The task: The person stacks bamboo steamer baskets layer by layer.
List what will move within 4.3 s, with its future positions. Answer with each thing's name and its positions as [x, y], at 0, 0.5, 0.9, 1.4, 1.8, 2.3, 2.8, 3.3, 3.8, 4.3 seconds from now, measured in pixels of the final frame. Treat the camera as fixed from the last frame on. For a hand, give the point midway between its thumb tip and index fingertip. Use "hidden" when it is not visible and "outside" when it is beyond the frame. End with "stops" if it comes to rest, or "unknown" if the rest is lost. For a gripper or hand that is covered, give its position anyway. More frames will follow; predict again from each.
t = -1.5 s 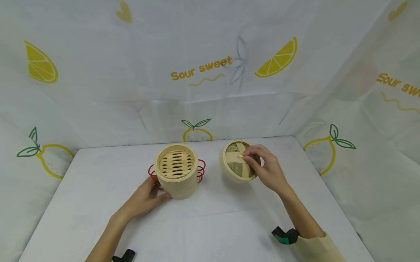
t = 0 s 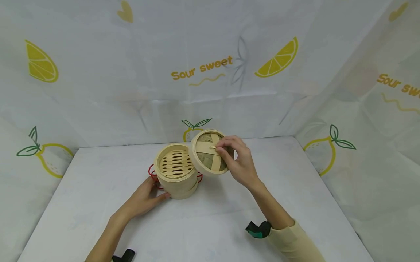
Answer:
woven bamboo steamer lid: [211, 151] [203, 151] [198, 151] [188, 152] [181, 154] [178, 156] stops
right hand: [221, 150] [213, 149] [208, 148] [198, 149] [189, 151] [184, 152] [181, 152] stops

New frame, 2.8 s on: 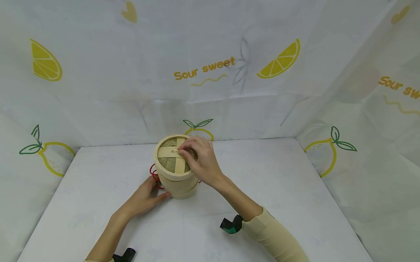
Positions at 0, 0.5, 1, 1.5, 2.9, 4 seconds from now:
right hand: [183, 152] [181, 153] [181, 153] [181, 153] [183, 151] [213, 150]

